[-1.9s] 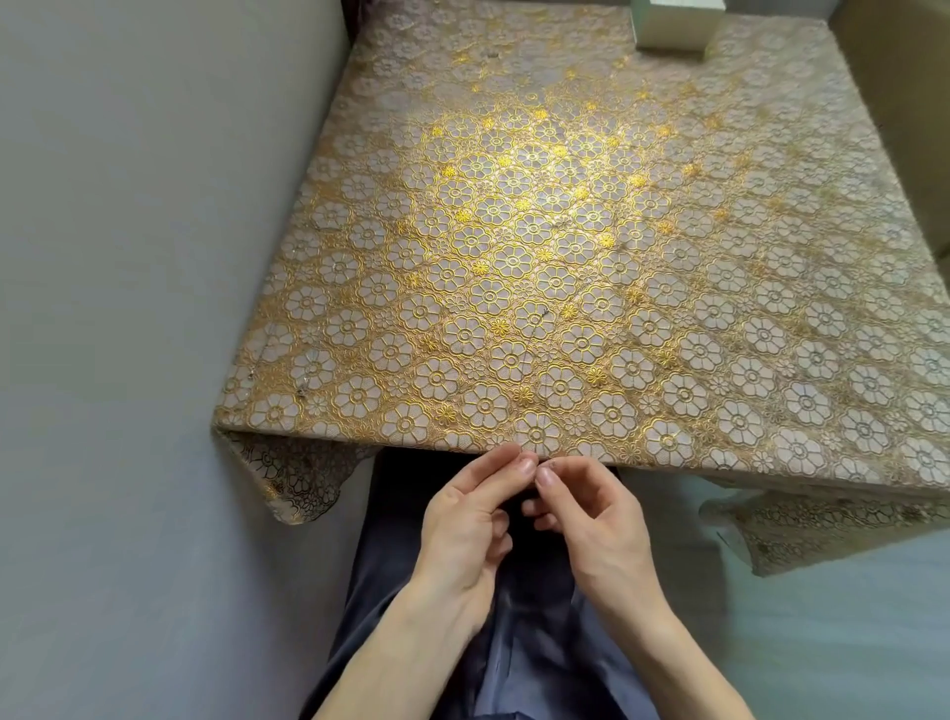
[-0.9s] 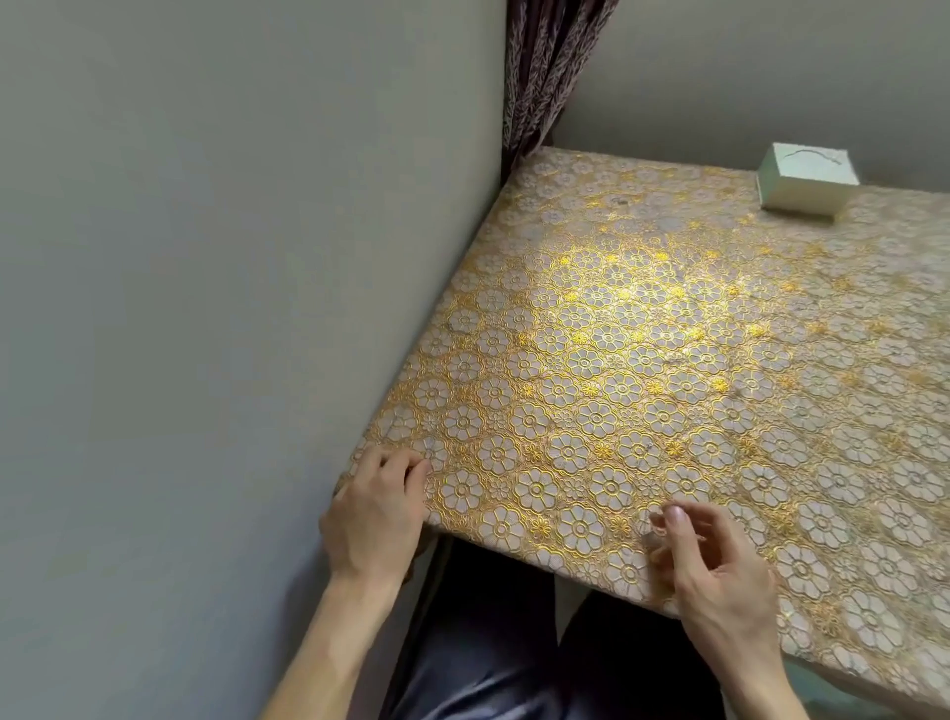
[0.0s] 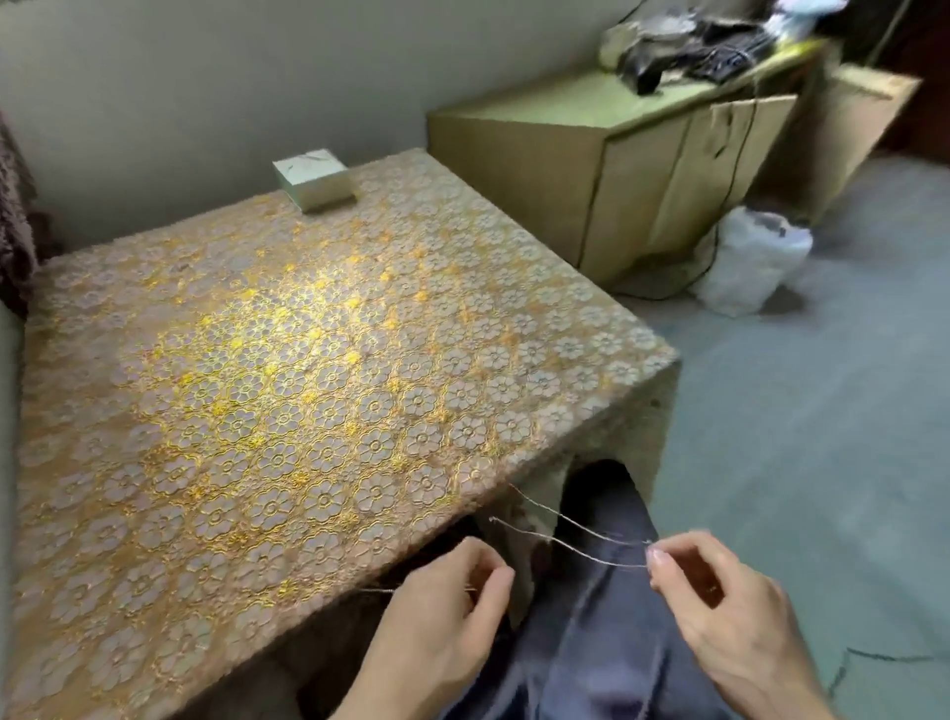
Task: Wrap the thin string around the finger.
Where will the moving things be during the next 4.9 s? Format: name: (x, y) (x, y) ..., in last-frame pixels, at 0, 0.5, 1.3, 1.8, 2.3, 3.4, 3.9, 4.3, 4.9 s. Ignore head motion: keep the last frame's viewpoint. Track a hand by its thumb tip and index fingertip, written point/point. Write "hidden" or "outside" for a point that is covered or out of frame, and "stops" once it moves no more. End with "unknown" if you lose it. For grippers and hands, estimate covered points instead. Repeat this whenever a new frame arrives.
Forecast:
thin silver string chain: (586, 540) (689, 546) (784, 319) outside (925, 69) (596, 16) (488, 32) (416, 54) (287, 101)
thin silver string chain: (389, 591) (633, 537) (644, 329) (829, 196) (752, 145) (584, 80) (458, 87) (447, 121) (384, 138)
left hand: (513, 568)/(507, 580) (612, 520)/(602, 536) (657, 322)/(643, 345) (836, 191)/(842, 218) (746, 131)/(756, 151) (586, 75)/(597, 82) (459, 80)/(464, 90) (446, 113)/(454, 120) (385, 131)/(384, 134)
right hand: (642, 566)/(646, 556) (724, 527)/(728, 536) (804, 339)/(821, 339) outside (923, 77)/(933, 71) (606, 16)/(613, 13) (493, 21)/(501, 20) (409, 54)/(418, 50) (282, 98)/(289, 96)

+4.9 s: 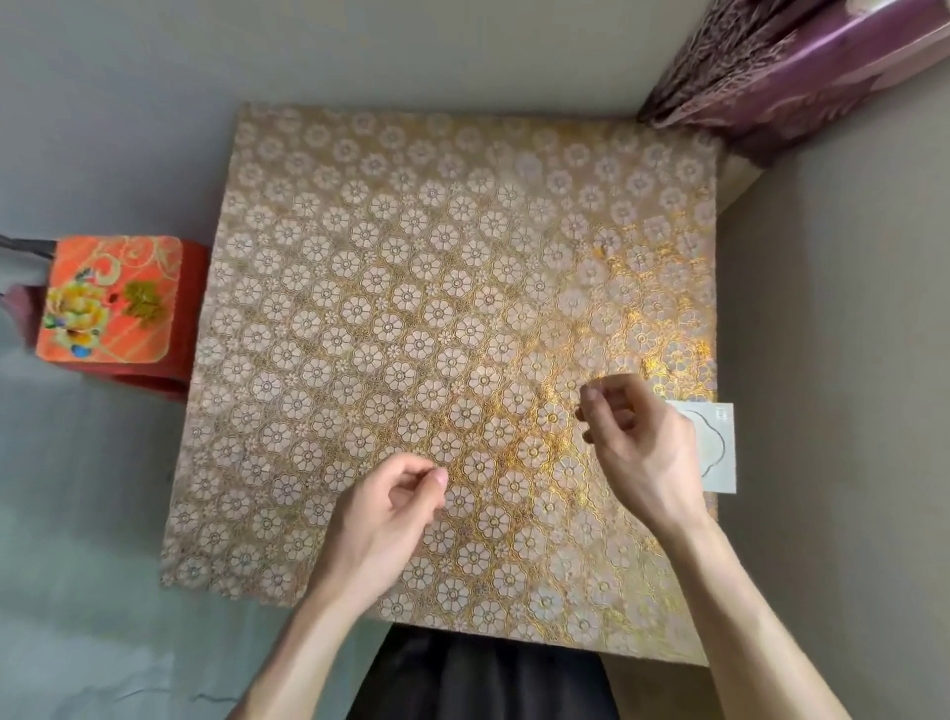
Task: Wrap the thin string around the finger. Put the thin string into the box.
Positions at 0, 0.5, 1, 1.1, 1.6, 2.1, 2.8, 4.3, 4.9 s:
pale green jewelry box with hinged lid: (707, 445) (707, 445) (707, 445) (707, 445) (707, 445) (707, 445) (707, 445) (676, 436) (686, 447)
thin silver string chain: (582, 393) (610, 364) (574, 481) (574, 485) (594, 487) stops
thin silver string chain: (445, 477) (452, 442) (452, 491) (455, 503) (476, 551) (501, 556) (525, 499) hidden hidden
left hand: (440, 480)/(441, 478) (445, 443)/(447, 444) (445, 489)/(449, 490) (450, 498)/(454, 495) (482, 545)/(475, 554) (504, 560)/(489, 575) (510, 446)/(513, 449) (632, 488)/(636, 379) (656, 500)/(638, 386)
right hand: (589, 389)/(585, 399) (622, 356)/(615, 363) (574, 475)/(572, 481) (578, 481)/(582, 483) (511, 571)/(505, 572) (504, 560)/(494, 572) (540, 539)/(534, 550) (641, 439)/(657, 463) (665, 460)/(688, 473)

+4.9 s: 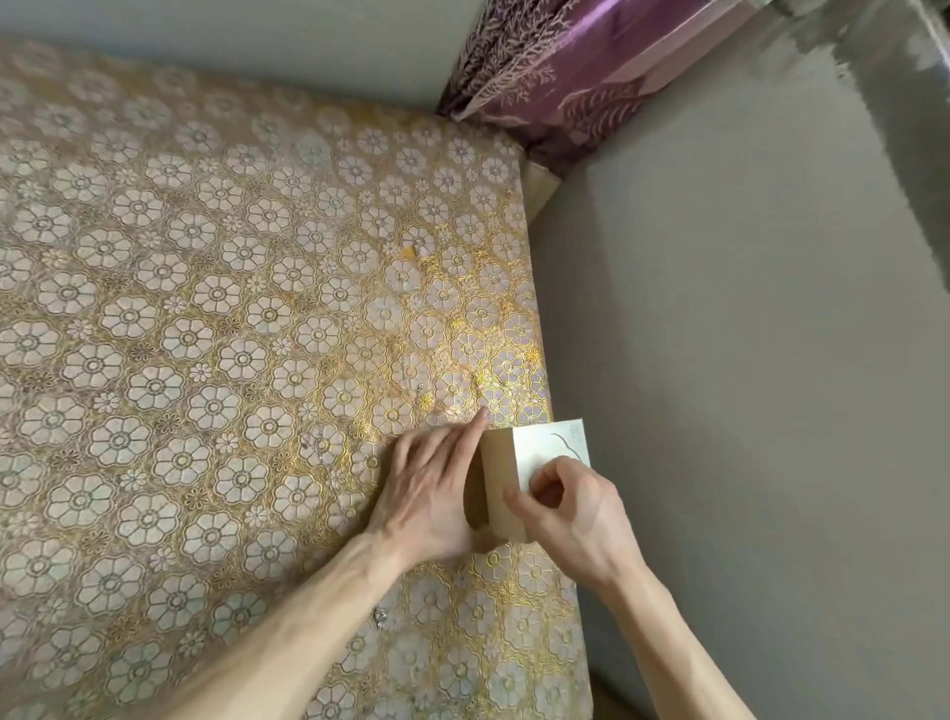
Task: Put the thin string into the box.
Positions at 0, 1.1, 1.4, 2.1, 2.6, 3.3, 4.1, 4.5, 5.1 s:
thin silver string chain: hidden hidden (383, 593) (367, 624) (357, 650) (361, 677) (369, 667) (372, 675) (361, 685)
left hand: (508, 540)/(471, 404) (495, 540)/(460, 417) (305, 549)/(286, 467) (286, 567)/(272, 483) (351, 649)/(356, 641) (357, 664)/(362, 681) (371, 657)/(373, 658) (370, 673)/(366, 679) (359, 628)/(361, 647)
right hand: (511, 490)/(537, 500) (609, 507)/(594, 506) (466, 607)/(490, 592) (370, 627)/(375, 636) (360, 656)/(385, 647) (350, 679)/(377, 665) (374, 664)/(368, 664) (381, 666)/(378, 667) (377, 675)/(376, 686)

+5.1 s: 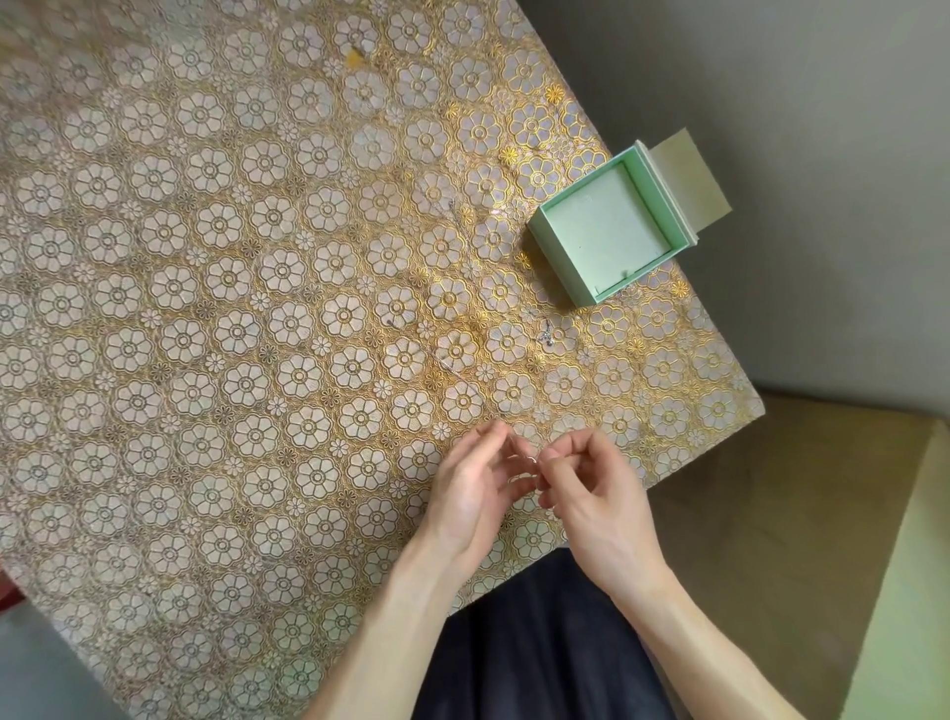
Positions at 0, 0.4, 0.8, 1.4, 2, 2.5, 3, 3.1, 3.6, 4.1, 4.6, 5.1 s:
thin silver string chain: (531, 460) (506, 427) (526, 404) (706, 418) (629, 273) (663, 156) (662, 207) (657, 211) (640, 211) (643, 215) (638, 218) (635, 213)
left hand: (510, 426)/(519, 437) (421, 395)/(434, 379) (401, 393)/(416, 367) (674, 426)/(662, 441) (571, 232)/(560, 248) (657, 21)/(645, 38) (675, 148)/(673, 158) (659, 162)/(650, 166) (613, 197)/(623, 171) (618, 181)/(631, 146) (625, 184)/(638, 140) (545, 209)/(516, 152)
right hand: (543, 450)/(546, 457) (595, 453)/(593, 464) (653, 421)/(652, 432) (734, 412)/(732, 420) (754, 326)/(748, 333) (687, 222)/(680, 230) (670, 242)/(666, 250) (669, 245)/(668, 252) (671, 238)/(711, 215) (668, 247)/(715, 210) (655, 251)/(694, 217) (672, 266)/(708, 243)

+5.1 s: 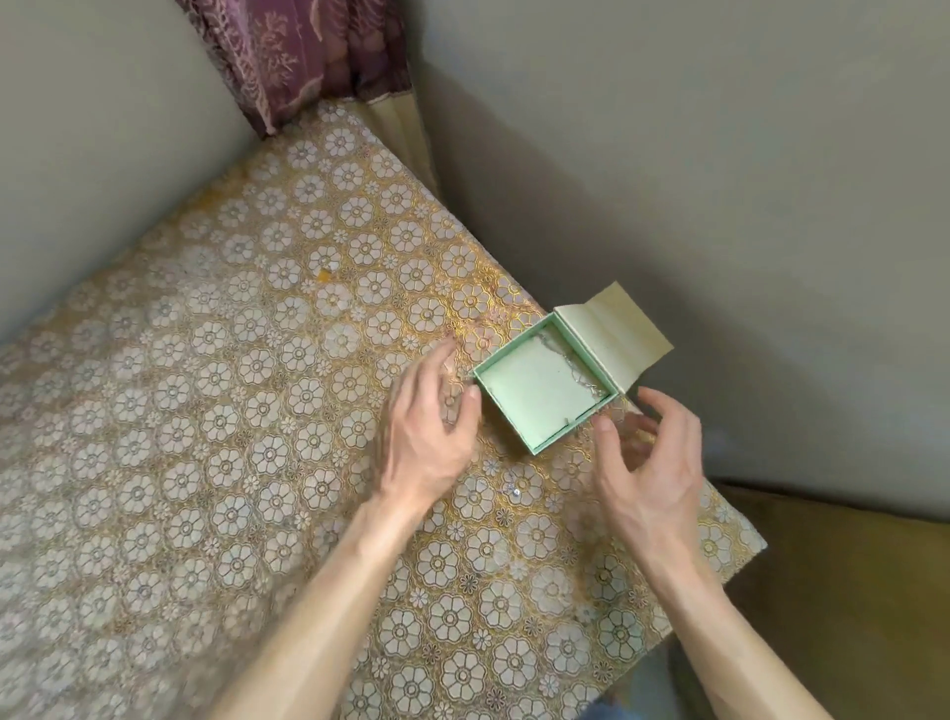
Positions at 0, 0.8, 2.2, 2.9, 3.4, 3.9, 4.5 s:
thin silver string chain: (512, 488) (505, 488) (566, 559) (544, 525) (524, 403) (543, 373) (548, 382)
left hand: (474, 384)/(445, 338) (419, 531)/(373, 485) (510, 577)/(526, 577) (440, 526)/(449, 531) (426, 336)/(425, 325) (488, 276)/(493, 261) (531, 326)/(540, 318)
right hand: (602, 418)/(636, 389) (493, 483)/(514, 490) (593, 534)/(612, 535) (640, 510)/(649, 513) (594, 435)/(597, 441) (568, 409)/(569, 411) (584, 408)/(602, 400)

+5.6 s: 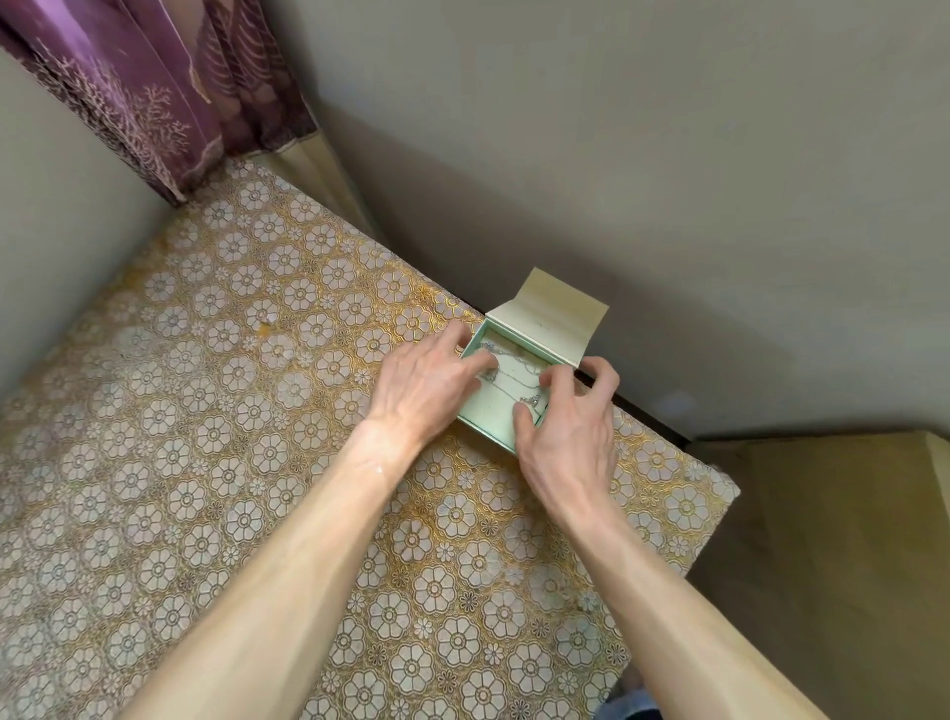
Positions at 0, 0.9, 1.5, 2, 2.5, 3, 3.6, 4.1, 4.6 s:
left hand: (485, 372)/(493, 350) (461, 374)/(467, 366) (414, 553)/(403, 514) outside outside outside outside outside outside
right hand: (522, 402)/(547, 380) (531, 406)/(536, 392) (631, 559)/(609, 499) unknown

